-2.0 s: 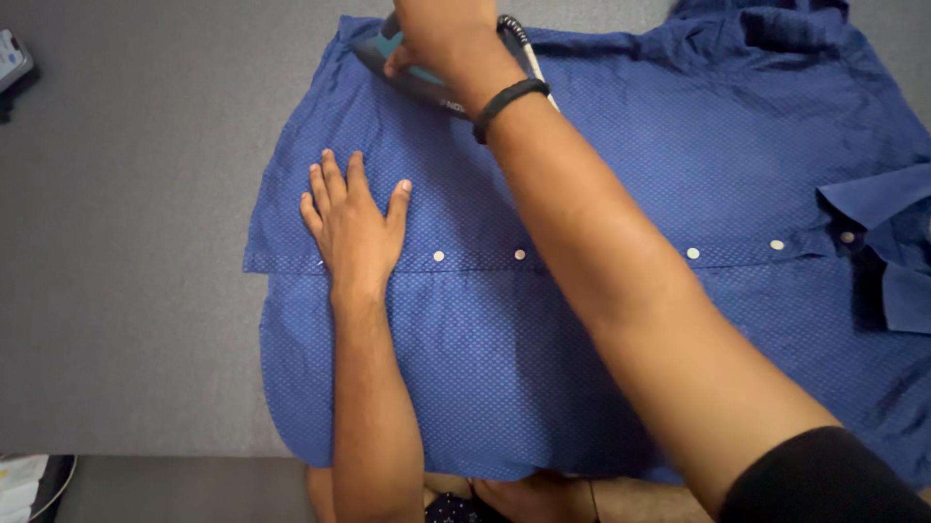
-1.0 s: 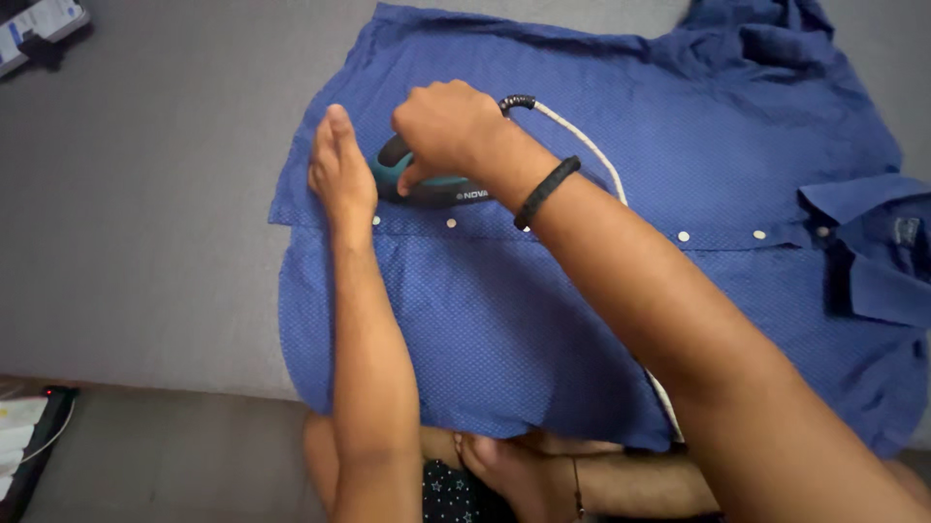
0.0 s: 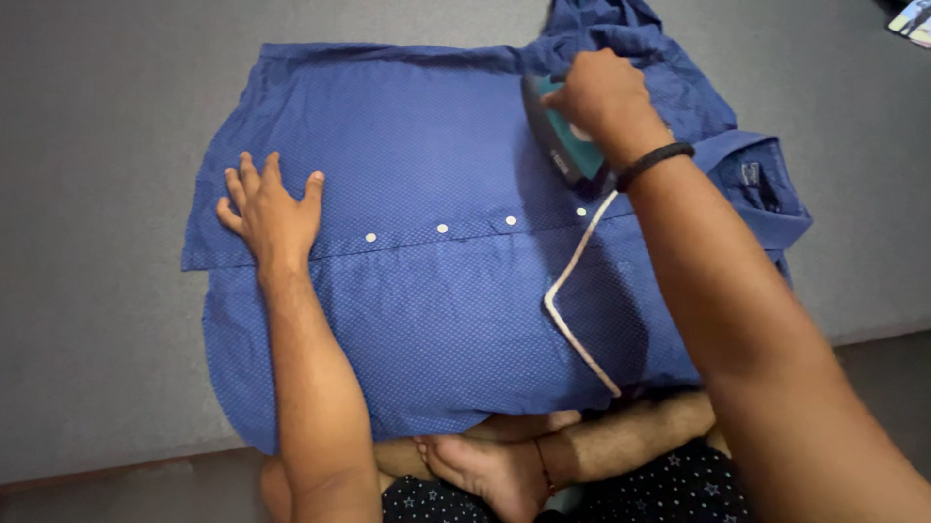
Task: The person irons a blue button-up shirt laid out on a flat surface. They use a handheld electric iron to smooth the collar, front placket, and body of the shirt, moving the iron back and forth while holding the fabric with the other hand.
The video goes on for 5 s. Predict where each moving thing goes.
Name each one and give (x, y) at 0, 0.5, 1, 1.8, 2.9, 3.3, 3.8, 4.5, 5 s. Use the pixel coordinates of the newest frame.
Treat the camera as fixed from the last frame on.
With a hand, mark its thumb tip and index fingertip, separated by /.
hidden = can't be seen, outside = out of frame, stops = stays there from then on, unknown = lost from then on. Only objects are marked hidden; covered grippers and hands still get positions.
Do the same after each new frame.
teal and gray electric iron: (570, 134) (646, 135) (652, 125) (641, 119) (690, 260) (683, 297) (670, 289) (747, 259) (693, 270)
blue button-up shirt: (473, 232) (473, 232) (473, 232) (473, 232) (483, 222) (494, 227) (496, 228) (500, 225) (491, 221)
left hand: (319, 178)/(272, 157) (319, 177)/(274, 157) (321, 180)/(275, 159) (618, 402)/(611, 397) (495, 226)/(490, 194) (553, 220)/(557, 192) (561, 217)/(551, 211) (568, 235)/(570, 212) (560, 230)/(567, 212)
right hand: (546, 102)/(578, 81) (631, 93)/(667, 85) (644, 83)/(679, 73) (643, 91)/(647, 67) (683, 224)/(680, 182) (668, 265)/(668, 234) (662, 251)/(666, 225) (761, 236)/(782, 209) (692, 241)/(702, 206)

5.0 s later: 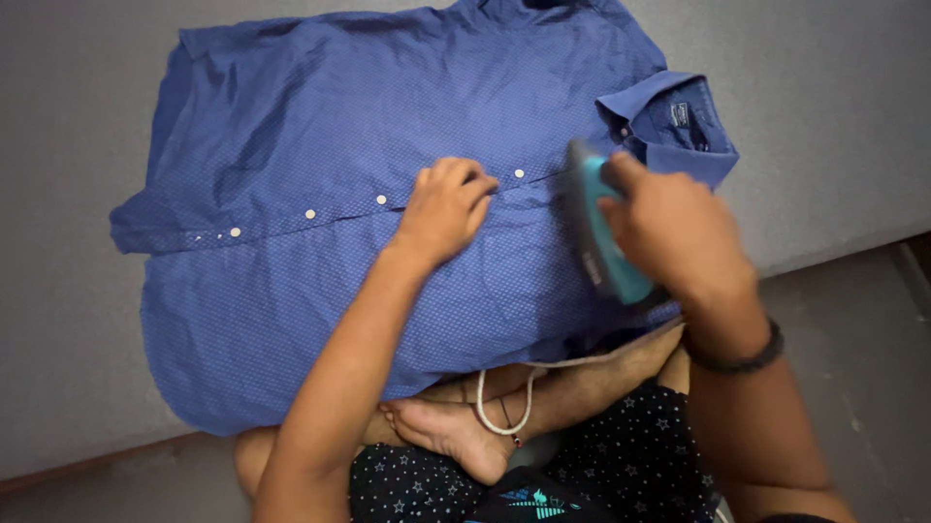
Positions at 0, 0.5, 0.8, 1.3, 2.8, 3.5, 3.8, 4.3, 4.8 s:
teal and gray electric iron: (611, 230) (565, 217) (562, 214) (561, 204) (554, 186) (490, 200) (494, 225) stops
left hand: (489, 203)/(494, 184) (294, 168)/(237, 148) (267, 94)/(244, 73) (182, 33)/(165, 15) (337, 167)/(294, 130) stops
right hand: (606, 201)/(614, 166) (551, 185)/(561, 161) (549, 182)/(558, 161) (550, 172)/(558, 147) (547, 148)/(558, 133) (481, 163)/(482, 144) (483, 193)/(492, 174) stops

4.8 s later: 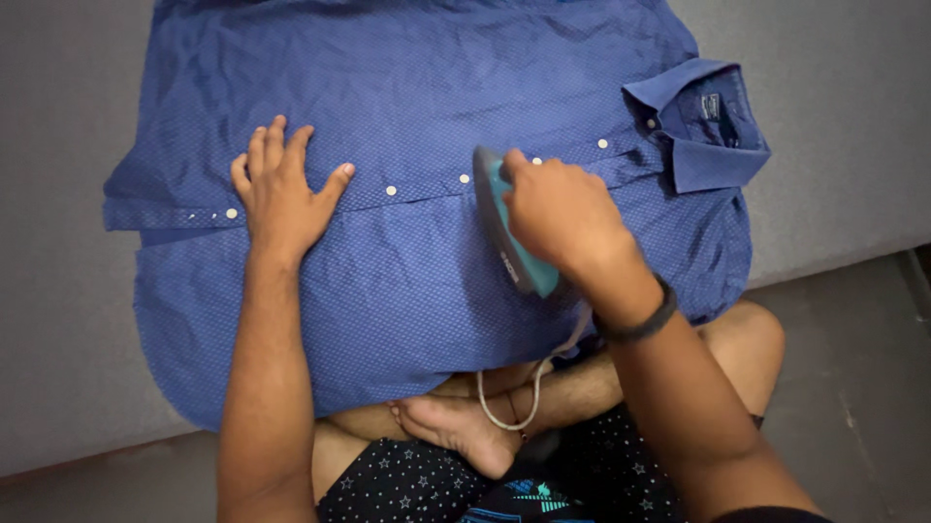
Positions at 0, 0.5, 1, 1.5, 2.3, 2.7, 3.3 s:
teal and gray electric iron: (519, 225) (522, 238) (459, 250) (454, 238) (455, 231) (469, 250) (469, 250)
left hand: (350, 169)/(304, 127) (349, 171)/(303, 129) (349, 173)/(304, 134) (347, 174)/(302, 131) (348, 169)/(306, 128) (375, 194)/(323, 134) (363, 200)/(358, 192)
right hand: (511, 191)/(518, 173) (516, 205)/(522, 183) (439, 223)/(431, 182) (439, 189)/(410, 166) (425, 170)/(405, 156) (593, 132)/(612, 113) (684, 93)/(696, 103)

